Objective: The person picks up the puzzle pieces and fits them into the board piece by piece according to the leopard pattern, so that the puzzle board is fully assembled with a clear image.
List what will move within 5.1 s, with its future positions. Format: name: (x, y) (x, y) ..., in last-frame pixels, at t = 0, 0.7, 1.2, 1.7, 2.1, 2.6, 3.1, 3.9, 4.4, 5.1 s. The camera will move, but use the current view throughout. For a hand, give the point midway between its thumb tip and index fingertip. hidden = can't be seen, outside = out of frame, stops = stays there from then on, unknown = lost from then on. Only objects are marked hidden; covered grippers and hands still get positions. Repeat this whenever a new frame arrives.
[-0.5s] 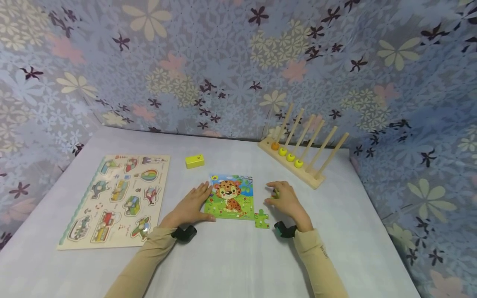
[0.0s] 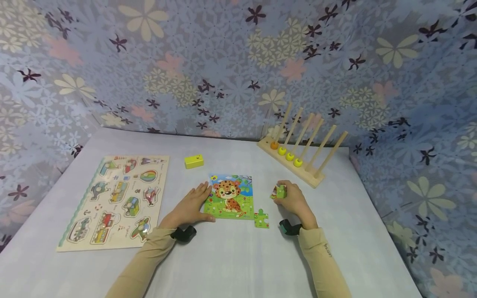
green jigsaw piece with orange spotted patch: (279, 191) (248, 198) (245, 200) (243, 202) (245, 202) (246, 203) (246, 203) (246, 203) hidden hidden
green grass-pattern jigsaw piece: (261, 219) (261, 219) (261, 219) (261, 219) (261, 219) (261, 220) (261, 212) (258, 192) (220, 197) (217, 201)
right hand: (282, 190) (253, 196) (251, 199) (251, 203) (252, 206) (268, 206) (269, 216) (262, 193) (226, 191) (219, 199)

